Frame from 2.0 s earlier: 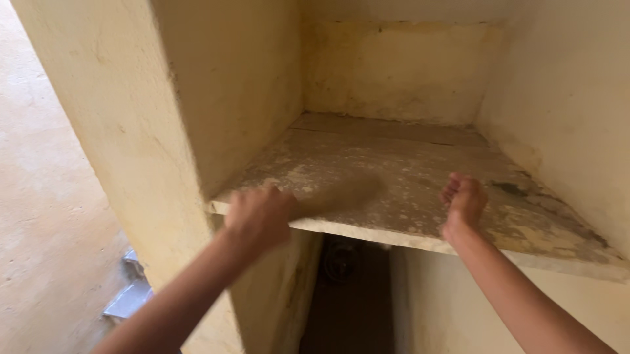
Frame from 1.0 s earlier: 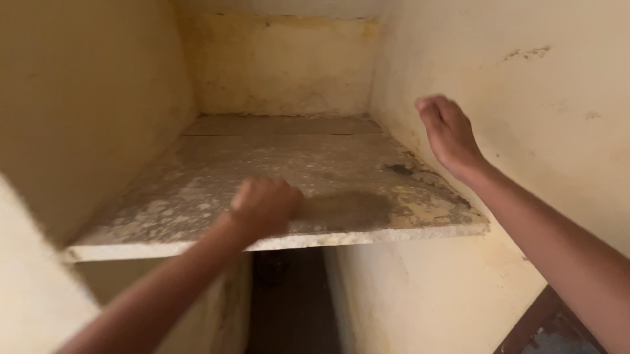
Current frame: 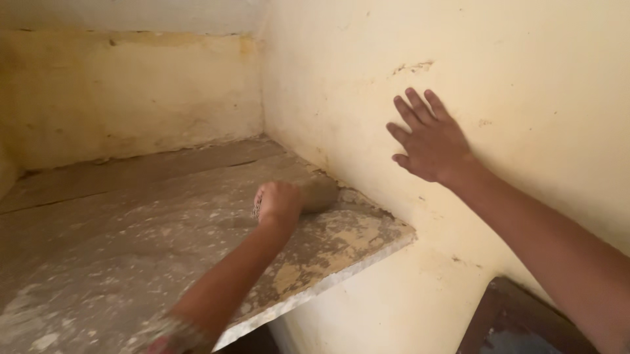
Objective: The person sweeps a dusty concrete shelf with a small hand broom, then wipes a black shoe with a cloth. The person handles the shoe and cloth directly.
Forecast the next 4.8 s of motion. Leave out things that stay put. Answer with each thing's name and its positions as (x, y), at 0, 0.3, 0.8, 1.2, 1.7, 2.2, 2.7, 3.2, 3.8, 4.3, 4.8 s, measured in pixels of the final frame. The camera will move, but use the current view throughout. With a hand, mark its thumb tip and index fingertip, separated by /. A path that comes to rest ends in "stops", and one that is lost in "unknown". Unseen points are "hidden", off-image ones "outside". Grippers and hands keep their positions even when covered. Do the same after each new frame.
small straw hand broom: (303, 197) (298, 157) (306, 175) (294, 152) (305, 159) (363, 214) (363, 215) (347, 208) (408, 267) (447, 301) (331, 224)
left hand: (286, 202)/(279, 203) (264, 163)/(265, 164) (280, 172)/(282, 167) (277, 147)/(273, 145) (265, 149)/(268, 145) (319, 200)/(312, 200) (332, 209)/(332, 204) (314, 209)/(309, 209) (375, 285)/(372, 283) outside/(413, 337) (339, 310)/(315, 294)
right hand: (397, 156)/(394, 122) (397, 157)/(394, 123) (391, 159)/(385, 119) (391, 160)/(389, 122) (392, 162)/(392, 123) (392, 164)/(396, 129) (406, 170)/(411, 145) (419, 175)/(424, 150) (437, 193)/(442, 168) (452, 200)/(453, 178) (416, 154)/(440, 124)

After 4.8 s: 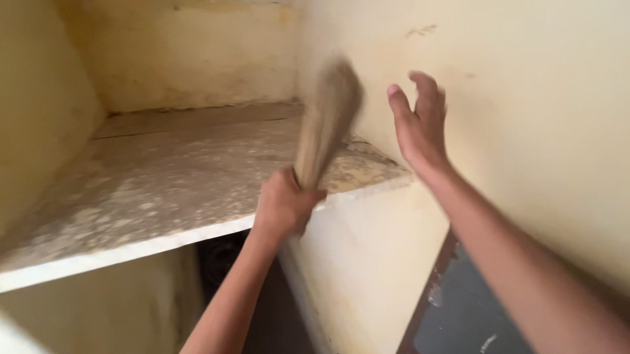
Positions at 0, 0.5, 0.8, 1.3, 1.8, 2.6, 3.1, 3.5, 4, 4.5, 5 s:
small straw hand broom: (321, 143) (349, 164) (279, 206) (256, 187) (224, 181) (81, 255) (222, 214) (319, 146) (221, 163) (187, 169) (127, 209)
left hand: (321, 197)/(307, 191) (170, 210)/(166, 188) (92, 217)/(72, 204) (20, 205)/(40, 202) outside/(9, 186) outside outside outside/(10, 184) outside/(8, 190) outside outside
right hand: (378, 93)/(405, 77) (363, 189)/(367, 170) (308, 229)/(309, 226) (271, 209)/(274, 203) (239, 196)/(234, 179) (134, 238)/(104, 228) (234, 205)/(234, 202) (320, 162)/(317, 151) (239, 188)/(243, 175) (214, 189)/(206, 168) (151, 199)/(161, 198)

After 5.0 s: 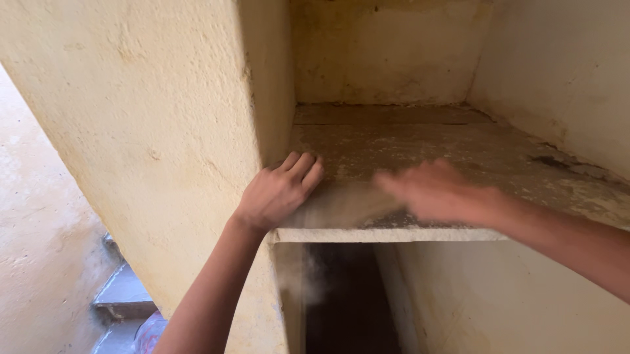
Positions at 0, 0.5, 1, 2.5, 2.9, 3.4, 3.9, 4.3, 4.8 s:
small straw hand broom: (374, 199) (395, 141) (412, 139) (420, 198) (407, 168) (488, 156) (575, 176) (507, 176) (507, 178)
left hand: (300, 180)/(313, 159) (300, 178)/(312, 155) (303, 179)/(311, 159) (373, 202)/(364, 206) (386, 170)/(377, 173) (467, 167)/(458, 162) (558, 184)/(553, 182) (479, 204)/(464, 197) (479, 201)/(469, 200)
right hand: (402, 194)/(405, 194) (396, 182)/(406, 168) (394, 186)/(398, 180) (571, 178)/(561, 176) (602, 178)/(590, 175) outside outside outside outside

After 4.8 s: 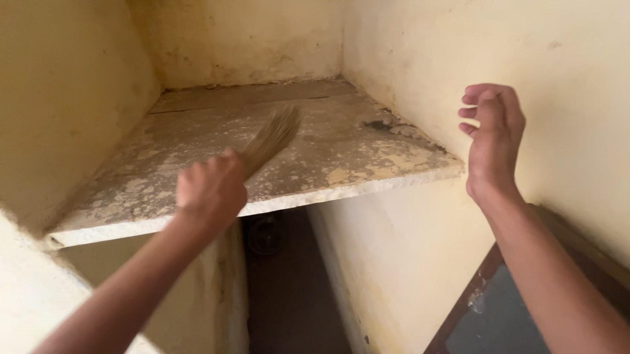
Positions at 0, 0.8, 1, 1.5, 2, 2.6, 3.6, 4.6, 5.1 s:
small straw hand broom: (256, 154) (434, 220) (393, 157) outside outside hidden outside outside outside
left hand: (226, 180)/(227, 180) (399, 226)/(398, 224) (362, 176)/(365, 168) (227, 45)/outside outside unknown
right hand: (487, 98)/(471, 98) (568, 123)/(548, 120) (540, 116)/(528, 108) outside outside outside outside outside outside

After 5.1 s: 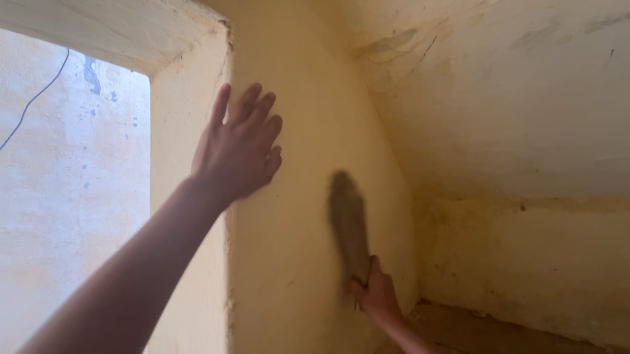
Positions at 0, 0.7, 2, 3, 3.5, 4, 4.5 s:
small straw hand broom: (351, 236) (365, 302) outside outside outside outside outside
left hand: (277, 151)/(272, 121) (288, 188)/(283, 156) (370, 307)/(359, 269) outside outside outside outside
right hand: (351, 279)/(365, 270) (393, 348)/(401, 299) outside outside outside outside outside

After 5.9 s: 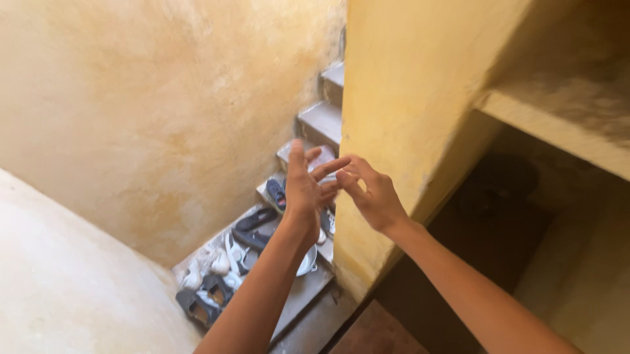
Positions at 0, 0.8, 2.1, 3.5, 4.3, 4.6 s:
brown and yellow patterned cloth: hidden hidden outside (415, 302) (248, 225) (222, 227)
left hand: (296, 146)/(320, 151) (376, 253)/(384, 220) outside (379, 242)/(398, 246) (234, 213)/(237, 206) (211, 205)/(205, 194)
right hand: (341, 176)/(341, 162) (382, 246)/(382, 235) outside (449, 330)/(450, 317) (276, 196)/(284, 198) (229, 211)/(235, 203)

